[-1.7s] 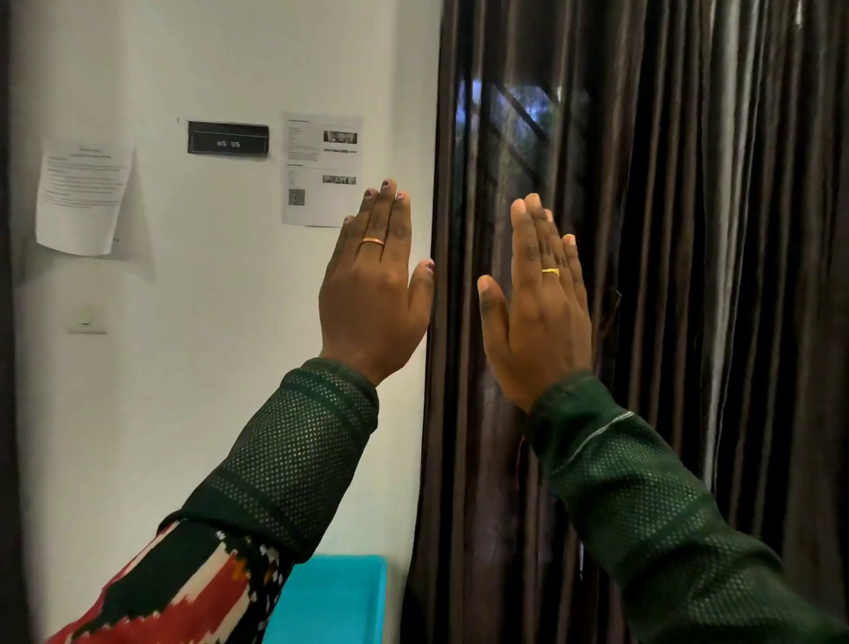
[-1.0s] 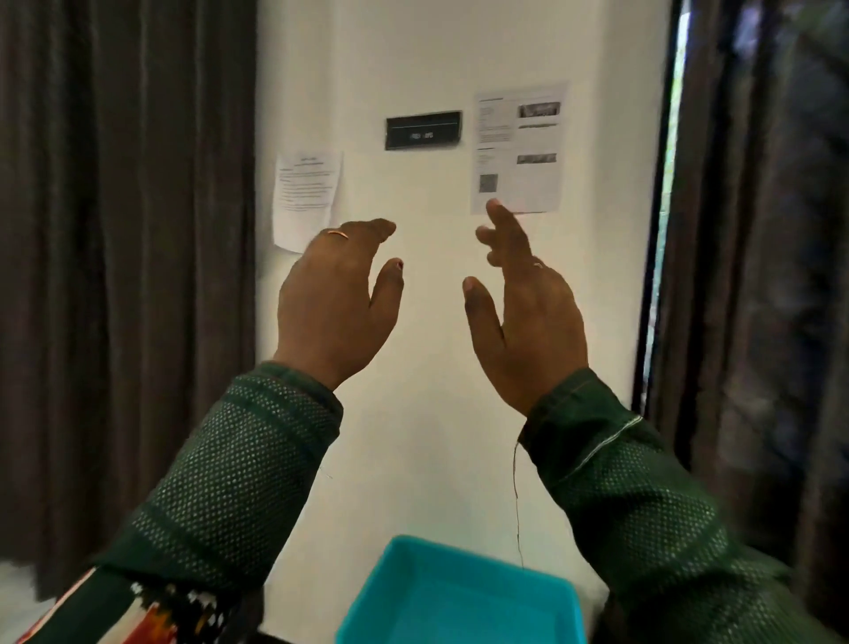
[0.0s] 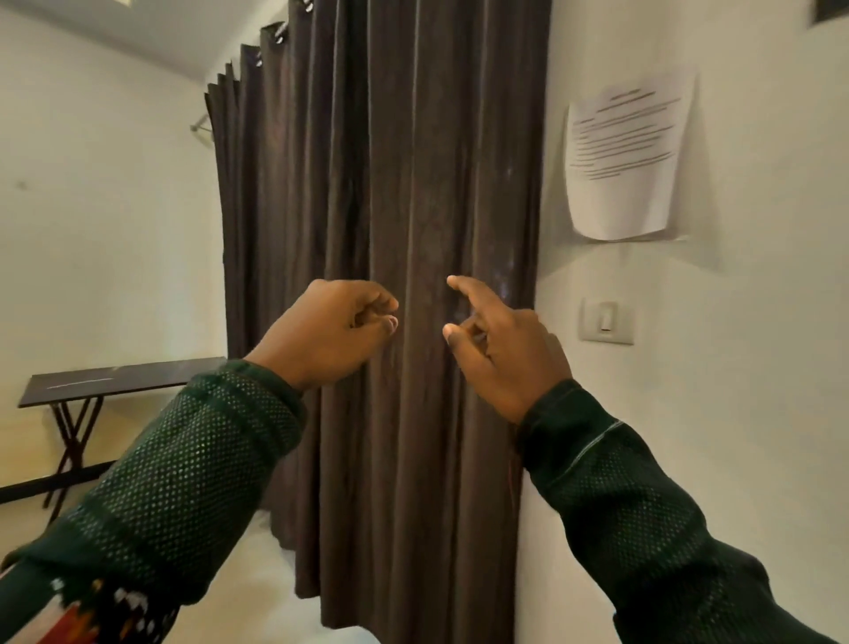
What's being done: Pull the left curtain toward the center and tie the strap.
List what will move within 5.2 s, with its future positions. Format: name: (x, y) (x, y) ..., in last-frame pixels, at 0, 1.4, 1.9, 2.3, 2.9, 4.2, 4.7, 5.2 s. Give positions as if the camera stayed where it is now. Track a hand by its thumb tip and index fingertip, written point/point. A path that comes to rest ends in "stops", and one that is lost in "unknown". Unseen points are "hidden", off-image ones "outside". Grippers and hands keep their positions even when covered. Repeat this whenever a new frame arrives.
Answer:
dark brown curtain panel: (232, 252) (232, 252) (232, 252) (232, 252) (232, 252) (222, 231) (229, 236) (233, 242)
left hand: (390, 318)/(397, 304) (221, 283)/(226, 280) (213, 276)/(216, 272) (216, 258)/(217, 252) (246, 235)/(248, 227) (228, 230)/(223, 221) (223, 238)/(216, 234) (227, 242)/(240, 242)
right hand: (440, 320)/(442, 265) (237, 291)/(238, 275) (230, 285)/(230, 271) (237, 265)/(242, 250) (267, 245)/(274, 230) (235, 241)/(243, 227) (231, 249)/(241, 233) (246, 252)/(242, 236)

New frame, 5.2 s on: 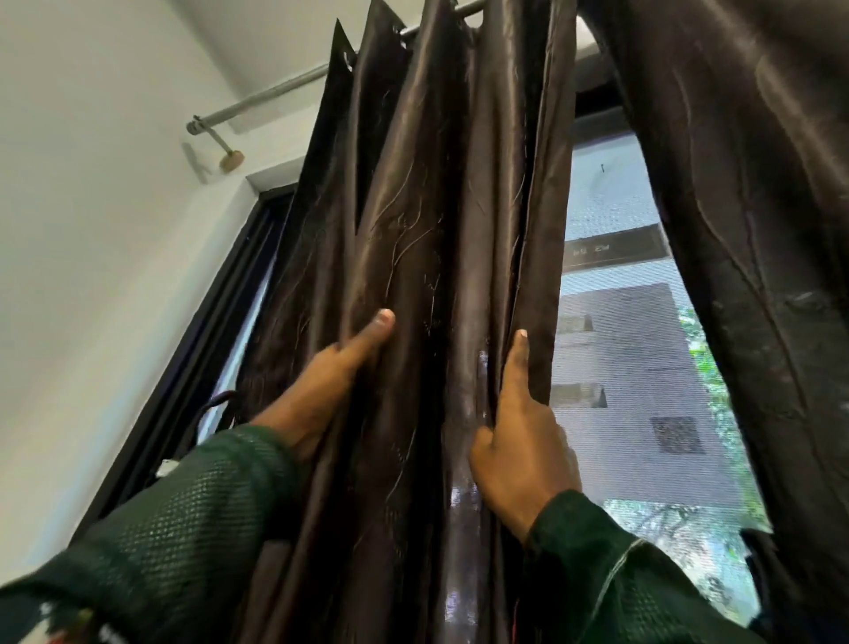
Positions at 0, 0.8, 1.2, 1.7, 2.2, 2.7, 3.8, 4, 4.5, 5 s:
dark brown curtain panel: (411, 345) (428, 338) (421, 334) (318, 315) (207, 322) (344, 311) (540, 282) (512, 286) (294, 295) (284, 321)
left hand: (401, 328)/(419, 359) (415, 278)/(372, 327) (340, 289)/(240, 275) (285, 289)/(244, 279) (192, 300)/(206, 317) (305, 319)/(280, 311) (615, 192)/(574, 241) (498, 283)/(488, 278) (285, 281)/(276, 271) (301, 333)/(293, 324)
right hand: (483, 419)/(533, 314) (497, 378)/(581, 341) (499, 317)/(560, 278) (356, 303)/(353, 249) (246, 327)/(239, 278) (403, 342)/(404, 261) (512, 318)/(506, 316) (478, 344)/(485, 300) (304, 419)/(351, 356) (279, 448)/(302, 401)

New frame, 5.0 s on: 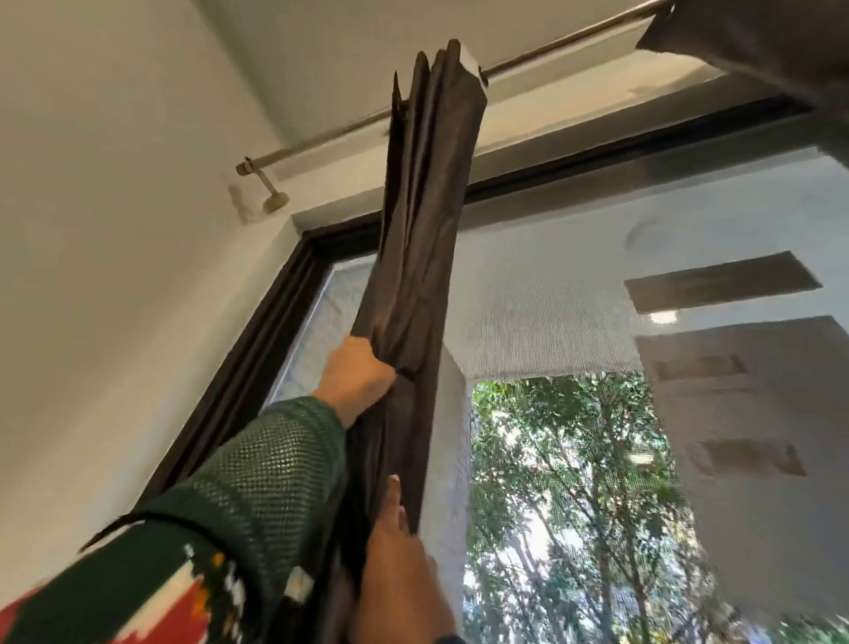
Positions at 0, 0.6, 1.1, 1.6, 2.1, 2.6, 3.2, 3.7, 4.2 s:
dark brown curtain panel: (405, 345) (445, 535) outside outside hidden outside outside outside outside
left hand: (391, 370)/(376, 359) (463, 611)/(426, 574) outside unknown
right hand: (369, 530)/(393, 461) outside/(461, 627) outside unknown

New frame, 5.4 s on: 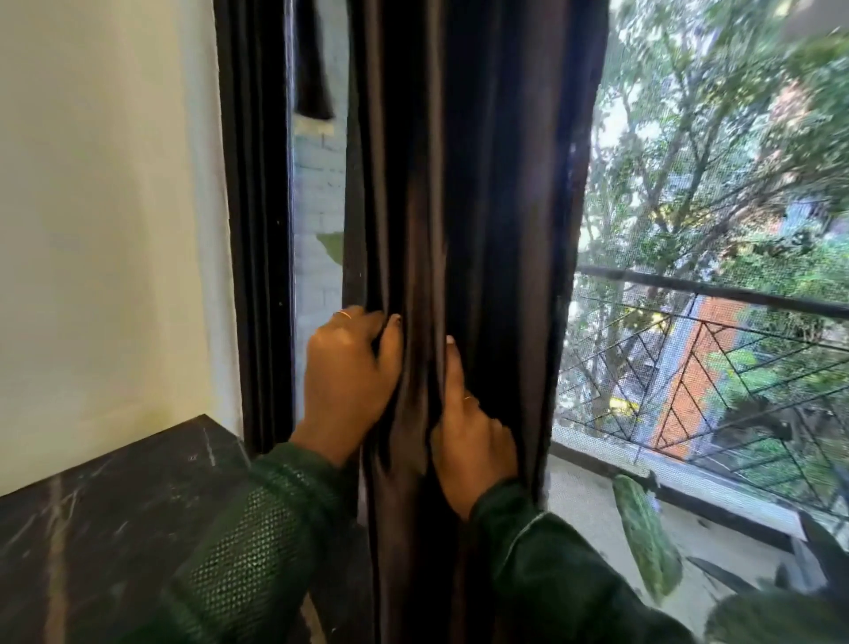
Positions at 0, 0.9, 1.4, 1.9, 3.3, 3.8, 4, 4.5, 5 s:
dark brown curtain panel: (458, 305) (461, 296) (464, 295) (466, 301) (447, 298) (429, 299) (434, 300) (455, 287) (462, 205)
left hand: (389, 316)/(375, 354) (404, 309)/(386, 343) (394, 309)/(384, 343) (430, 315)/(414, 343) (415, 320)/(417, 326) (417, 316)/(408, 335) (422, 333)/(420, 327) (431, 346)/(440, 325) (452, 119)/(428, 89)
right hand: (444, 409)/(472, 344) (412, 435)/(405, 350) (470, 352)/(521, 260) (439, 423)/(437, 350) (420, 440)/(442, 361) (381, 494)/(404, 395) (439, 371)/(513, 290) (474, 335)/(471, 311) (490, 200)/(472, 196)

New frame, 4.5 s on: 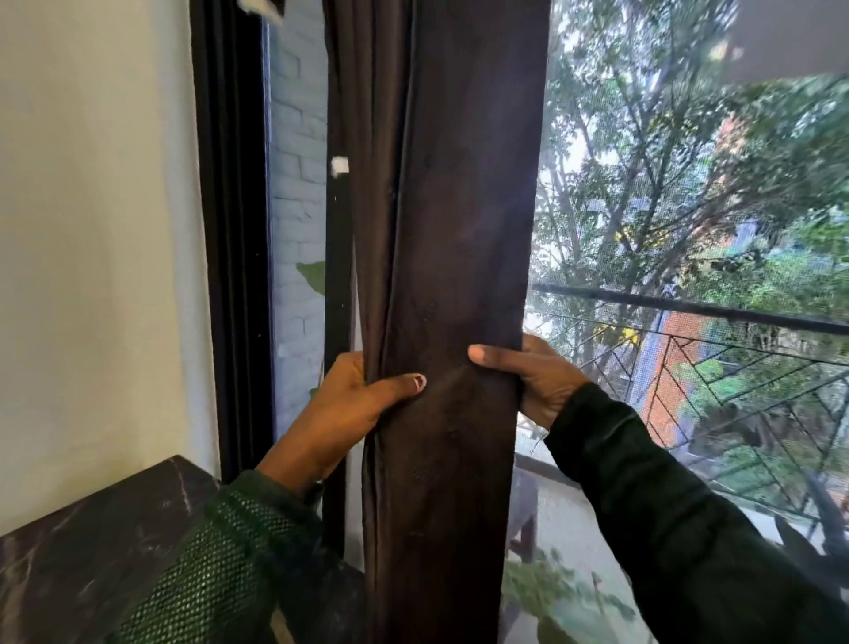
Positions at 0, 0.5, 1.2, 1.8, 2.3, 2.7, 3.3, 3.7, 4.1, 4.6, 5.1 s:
dark brown curtain panel: (440, 319) (443, 245) (441, 64) outside outside outside outside outside outside outside outside
brown fabric strap with white ends: (336, 93) (336, 93) (336, 93) outside outside outside hidden hidden hidden hidden hidden
left hand: (419, 378)/(426, 356) (432, 163)/(408, 135) outside outside outside outside outside outside outside outside outside
right hand: (461, 365)/(456, 341) (471, 236)/(453, 232) (480, 69)/(459, 89) unknown

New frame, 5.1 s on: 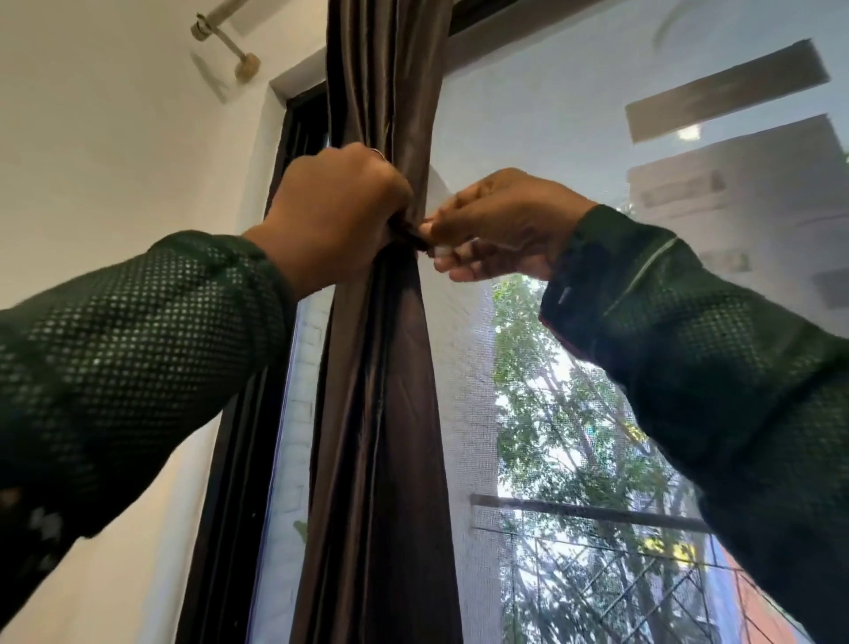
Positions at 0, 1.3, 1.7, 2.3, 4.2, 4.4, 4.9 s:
dark brown curtain panel: (378, 332) (369, 325) (369, 325) (369, 325) outside outside outside
brown fabric strap with white ends: (405, 232) (384, 219) (382, 248) (371, 227) hidden hidden hidden
left hand: (397, 215)/(397, 201) (373, 211)/(355, 212) (396, 234)/(393, 249) (309, 200)/(307, 196) outside outside outside
right hand: (421, 232)/(421, 239) (396, 182)/(400, 191) (371, 257)/(375, 276) (430, 245)/(424, 282) outside outside outside

